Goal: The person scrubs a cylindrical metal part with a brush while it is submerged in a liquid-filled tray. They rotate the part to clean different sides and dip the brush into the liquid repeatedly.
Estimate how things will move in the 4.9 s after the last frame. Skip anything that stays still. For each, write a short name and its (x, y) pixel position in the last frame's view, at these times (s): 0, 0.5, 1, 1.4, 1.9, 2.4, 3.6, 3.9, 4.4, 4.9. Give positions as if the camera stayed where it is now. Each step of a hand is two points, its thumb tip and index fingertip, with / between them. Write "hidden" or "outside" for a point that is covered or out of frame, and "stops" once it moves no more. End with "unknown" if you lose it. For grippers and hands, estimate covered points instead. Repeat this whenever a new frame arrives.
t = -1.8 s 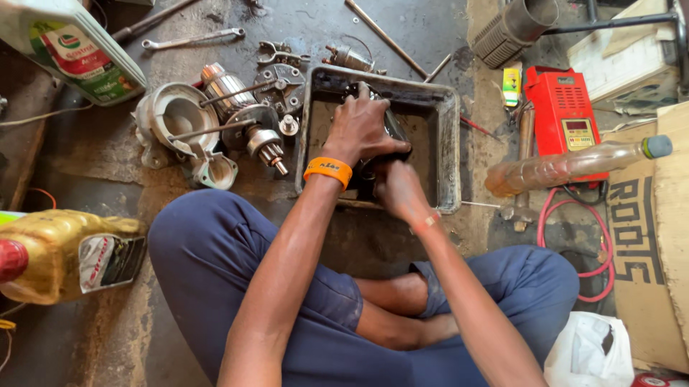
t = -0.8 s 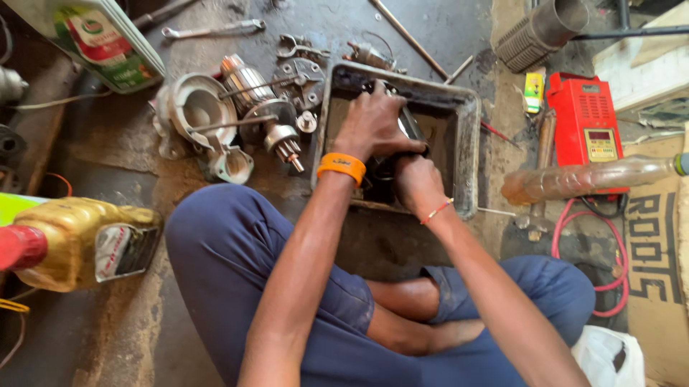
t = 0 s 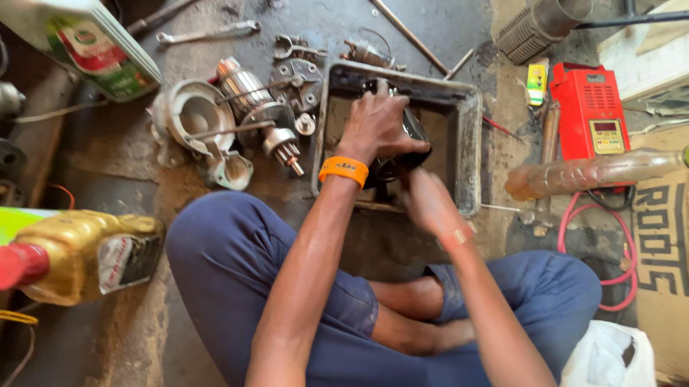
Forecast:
black cylindrical metal motor housing: (401, 131) (402, 134) (397, 131) (396, 128) (396, 128) (397, 130) (419, 132) (414, 128) (407, 127) (405, 123)
small wooden-handled brush: hidden (413, 185) (413, 182) (405, 180) (399, 185) (439, 199) (444, 196) (443, 200) (436, 185) (432, 179)
left hand: (425, 150)/(402, 105) (426, 151)/(402, 105) (424, 142)/(396, 109) (426, 141)/(398, 106) (422, 142)/(393, 108) (427, 137)/(393, 97) (422, 159)/(425, 104) (400, 169)/(398, 88) (408, 169)/(392, 90) (394, 166)/(395, 83)
right hand: (407, 194)/(403, 182) (411, 186)/(400, 179) (419, 192)/(415, 189) (418, 182)/(408, 186) (401, 187)/(395, 190) (450, 218)/(439, 209) (450, 211)/(438, 197) (445, 222)/(440, 198) (455, 199)/(440, 182) (449, 191)/(439, 173)

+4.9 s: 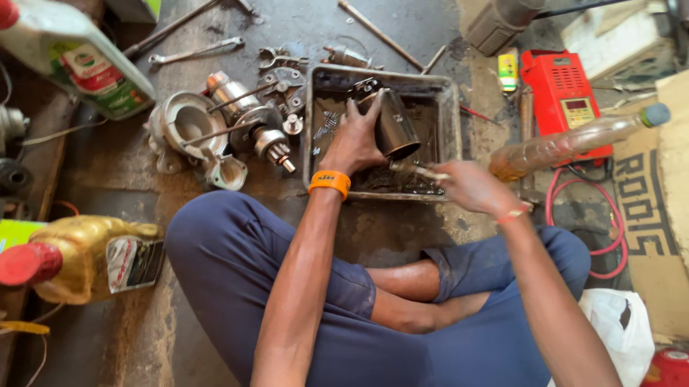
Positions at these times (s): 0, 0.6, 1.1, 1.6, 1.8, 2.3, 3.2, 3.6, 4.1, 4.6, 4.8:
black cylindrical metal motor housing: (392, 121) (389, 122) (389, 120) (392, 124) (388, 123) (381, 117) (382, 116) (392, 122) (408, 119) (423, 120) (426, 120)
small wooden-handled brush: (421, 172) (386, 164) (396, 165) (407, 165) (395, 171) (398, 167) (382, 157) (405, 174) (418, 170) (436, 179) (436, 175)
left hand: (385, 162)/(379, 86) (386, 158)/(371, 85) (381, 157)/(379, 88) (382, 155)/(381, 87) (385, 154)/(378, 85) (379, 148)/(353, 81) (378, 150)/(356, 84) (380, 153)/(376, 84) (398, 152)/(406, 89) (409, 160)/(387, 116) (403, 147)/(395, 108)
right hand: (437, 182)/(428, 167) (405, 174)/(402, 174) (394, 173)/(396, 174) (402, 173)/(398, 170) (407, 179)/(409, 179) (412, 178)/(407, 173) (388, 170)/(383, 164) (414, 187)/(403, 180) (429, 184)/(419, 168) (437, 180)/(426, 172) (442, 188)/(435, 176)

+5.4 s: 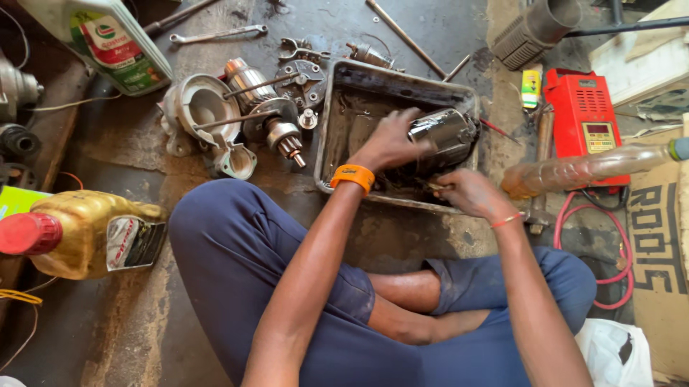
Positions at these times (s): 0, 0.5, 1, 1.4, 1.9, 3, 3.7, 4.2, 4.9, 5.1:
black cylindrical metal motor housing: (440, 138) (430, 131) (416, 130) (421, 116) (417, 116) (423, 119) stops
small wooden-handled brush: (433, 187) (434, 190) (456, 169) (445, 126) (421, 143) (432, 141) (456, 201) stops
left hand: (429, 147)/(417, 104) (427, 161)/(396, 94) (405, 130)/(376, 90) (414, 160)/(391, 97) (407, 154)/(384, 97) (414, 163)/(397, 98) (416, 162)/(392, 96) (415, 164)/(390, 99) (414, 163)/(387, 100) (415, 157)/(389, 100)
right hand: (439, 192)/(435, 183) (444, 198)/(442, 187) (466, 184)/(458, 167) (442, 160)/(436, 131) (445, 162)/(440, 138) (439, 164)/(439, 140) (532, 274)/(559, 247) (525, 361)/(546, 351) outside/(558, 377) outside/(578, 383)

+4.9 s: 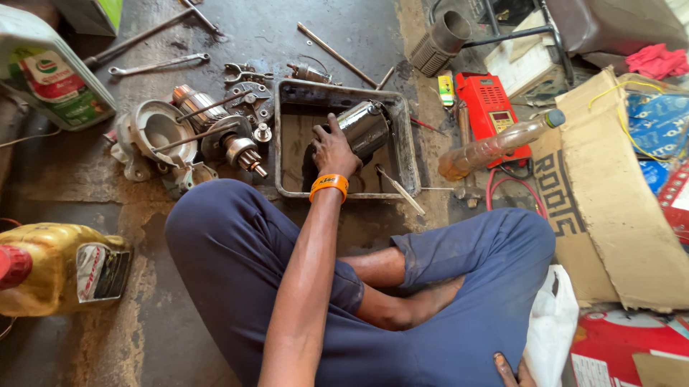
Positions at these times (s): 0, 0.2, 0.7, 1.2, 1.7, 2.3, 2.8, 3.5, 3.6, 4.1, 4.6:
small wooden-handled brush: (401, 190) (401, 190) (397, 184) (393, 171) (401, 164) (388, 127) (380, 133) (388, 133) (374, 139) (384, 123) (377, 109)
left hand: (361, 165)/(329, 115) (361, 161)/(331, 114) (374, 165)/(340, 111) (352, 161)/(359, 109) (365, 162)/(339, 105) (358, 126)/(347, 127) (338, 119)/(344, 135) (340, 117)/(345, 131) stops
right hand: (495, 346)/(516, 332) (506, 352)/(530, 328) (400, 193)/(406, 174) (401, 180)/(396, 167) (413, 176)/(404, 161) (386, 148)/(383, 140) (382, 151)/(380, 135) (385, 156)/(382, 137) (380, 154)/(378, 135) (388, 136)/(384, 127) (387, 122)/(383, 120)

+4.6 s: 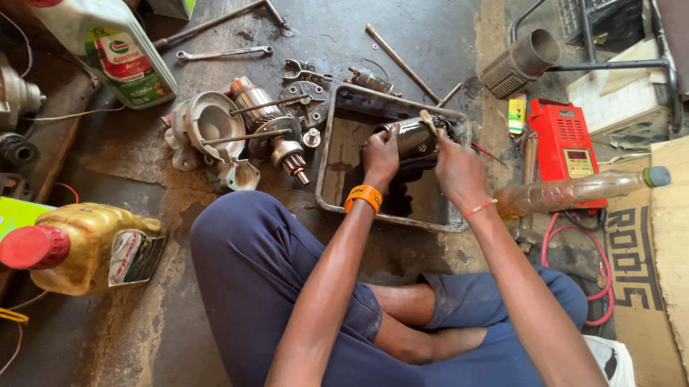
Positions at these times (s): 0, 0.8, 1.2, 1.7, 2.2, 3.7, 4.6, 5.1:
small wooden-handled brush: (433, 127) (443, 158) (416, 163) (403, 163) (429, 150) (433, 163) (443, 156) (452, 147)
left hand: (395, 126)/(394, 143) (392, 125)/(393, 143) (389, 123)/(395, 140) (385, 120)/(389, 138) (386, 124)/(395, 137) (400, 143)/(396, 149) (388, 139)/(396, 141) (381, 140)/(396, 141)
right hand: (441, 144)/(437, 141) (452, 171)/(449, 166) (429, 174)/(423, 170) (409, 184)/(407, 172) (423, 175)/(420, 161) (443, 186)/(438, 171) (452, 173)/(444, 172) (446, 175)/(439, 171)

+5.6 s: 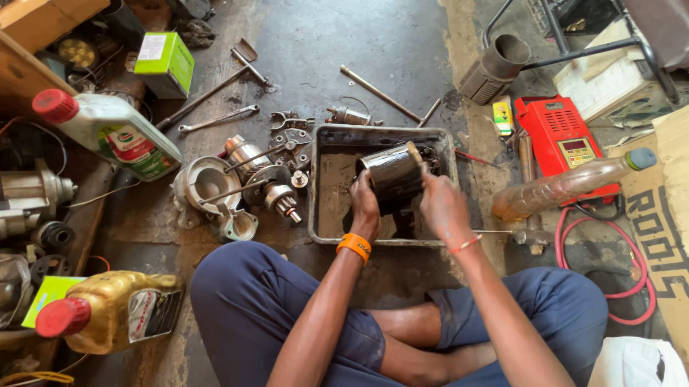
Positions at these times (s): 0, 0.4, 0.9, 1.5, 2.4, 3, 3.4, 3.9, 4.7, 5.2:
small wooden-handled brush: (420, 163) (382, 172) (426, 202) (424, 182) (389, 198) (411, 179) (404, 181) (398, 184) (386, 190) (401, 189)
left hand: (363, 172)/(380, 172) (357, 167)/(380, 171) (359, 164)/(380, 165) (369, 163)/(383, 157) (365, 160)/(383, 157) (358, 159)/(370, 153) (376, 171)/(379, 164) (377, 161)/(380, 177) (365, 161)/(377, 183) (370, 167)/(378, 189)
right hand: (420, 186)/(414, 182) (405, 182)/(394, 173) (432, 222)/(423, 213) (436, 206)/(434, 193) (398, 211)/(395, 196) (416, 193)/(414, 195) (417, 203)/(413, 198) (414, 205)/(412, 188) (404, 194)/(398, 182) (412, 202)/(407, 183)

